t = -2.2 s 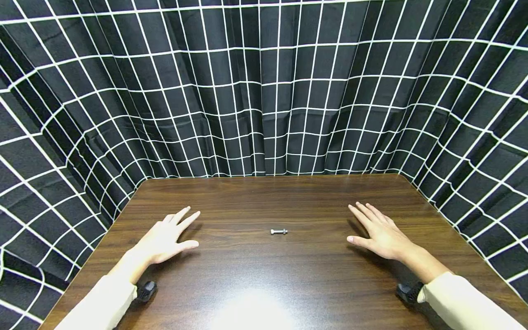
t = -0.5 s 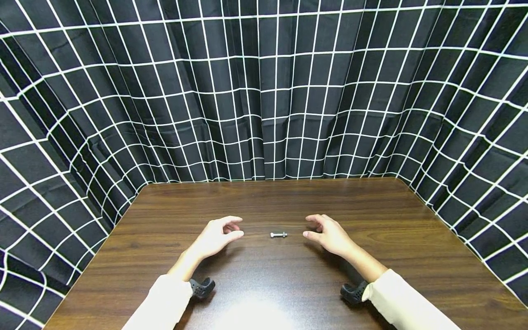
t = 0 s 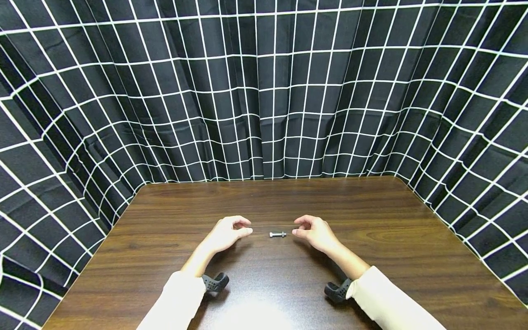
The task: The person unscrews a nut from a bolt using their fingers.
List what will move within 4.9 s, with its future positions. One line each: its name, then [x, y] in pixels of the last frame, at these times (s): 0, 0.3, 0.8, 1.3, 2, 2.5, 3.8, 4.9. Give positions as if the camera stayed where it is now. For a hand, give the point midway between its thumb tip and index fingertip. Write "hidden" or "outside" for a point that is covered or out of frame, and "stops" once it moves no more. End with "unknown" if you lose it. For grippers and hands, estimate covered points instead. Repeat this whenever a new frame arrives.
silver metal bolt: [276, 235] [276, 235] [276, 235] [276, 234] [276, 234] [275, 221] [277, 218] [276, 216]
small silver hex nut: [283, 235] [283, 235] [283, 235] [283, 235] [282, 233] [281, 221] [283, 218] [283, 216]
left hand: [256, 229] [263, 225] [272, 229] [276, 235] [276, 234] [273, 222] [278, 217] [277, 216]
right hand: [300, 228] [296, 228] [291, 232] [289, 235] [288, 234] [287, 221] stops

